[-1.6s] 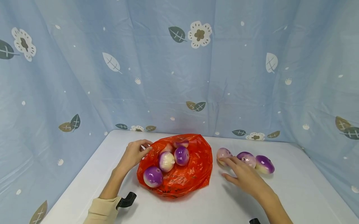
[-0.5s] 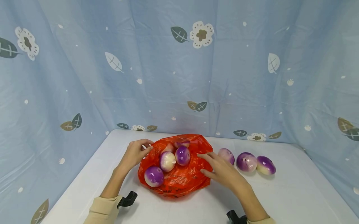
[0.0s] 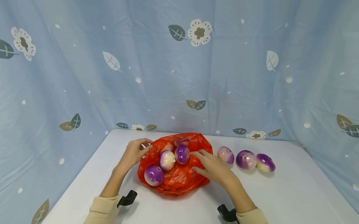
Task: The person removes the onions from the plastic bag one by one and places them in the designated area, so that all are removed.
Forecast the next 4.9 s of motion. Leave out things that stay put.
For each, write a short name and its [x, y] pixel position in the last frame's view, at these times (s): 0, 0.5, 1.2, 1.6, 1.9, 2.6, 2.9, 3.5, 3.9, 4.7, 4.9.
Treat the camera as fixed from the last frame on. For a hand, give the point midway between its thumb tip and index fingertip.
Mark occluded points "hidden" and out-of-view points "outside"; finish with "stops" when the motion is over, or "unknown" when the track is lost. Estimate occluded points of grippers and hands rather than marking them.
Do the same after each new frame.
purple and white onion: [182, 154] [182, 154] [181, 154] [181, 155] [182, 155] [184, 157] [185, 158] [191, 160] [197, 158] [210, 155] [215, 154]
right hand: [190, 163] [185, 160] [179, 156] [179, 157] [179, 157] [181, 159] [183, 160] [189, 162] [195, 161] [210, 157] [214, 158]

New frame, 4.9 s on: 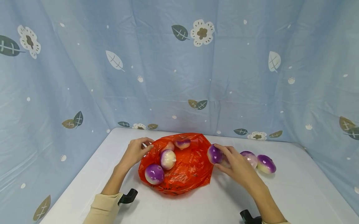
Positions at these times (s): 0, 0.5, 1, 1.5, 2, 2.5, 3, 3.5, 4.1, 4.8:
purple and white onion: [215, 154] [225, 154] [242, 153] [262, 152] [278, 155] [287, 161] [286, 165] [285, 167] stops
right hand: [215, 157] [225, 157] [244, 157] [264, 155] [280, 159] [290, 164] [289, 168] [286, 169] stops

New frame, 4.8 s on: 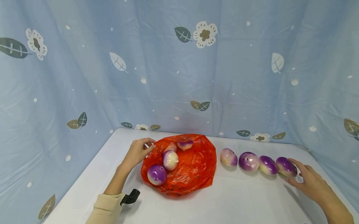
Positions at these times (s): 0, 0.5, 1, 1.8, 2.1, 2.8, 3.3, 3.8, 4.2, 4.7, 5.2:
right hand: [290, 172] [292, 170] [289, 164] [270, 164] [260, 163] [223, 158] [197, 162] [186, 166] [178, 166] [168, 163] [168, 163]

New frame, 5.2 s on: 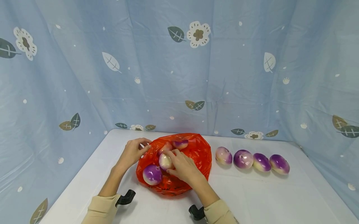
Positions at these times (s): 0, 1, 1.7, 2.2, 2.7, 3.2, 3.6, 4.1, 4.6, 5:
purple and white onion: [166, 161] [173, 162] [188, 159] [200, 159] [209, 161] [216, 167] [220, 171] stops
right hand: [163, 163] [171, 164] [186, 161] [198, 162] [208, 164] [216, 169] [220, 172] [224, 173] stops

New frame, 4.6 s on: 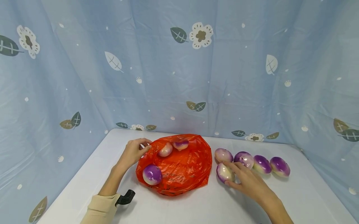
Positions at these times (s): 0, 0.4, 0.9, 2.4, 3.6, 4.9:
right hand: [224, 175] [224, 175] [224, 175] [223, 168] [183, 174] [152, 180]

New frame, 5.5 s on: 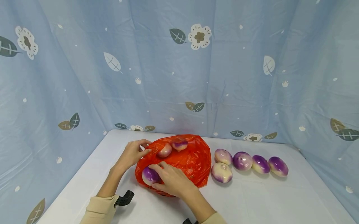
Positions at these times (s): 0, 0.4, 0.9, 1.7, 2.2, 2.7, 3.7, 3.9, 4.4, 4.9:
purple and white onion: [150, 175] [150, 175] [153, 177] [167, 174] [174, 174] [179, 173] [192, 165] [197, 163] [205, 159] [212, 157]
right hand: [148, 179] [147, 179] [149, 179] [164, 177] [172, 177] [177, 176] [191, 166] [197, 165] [206, 161] [212, 159]

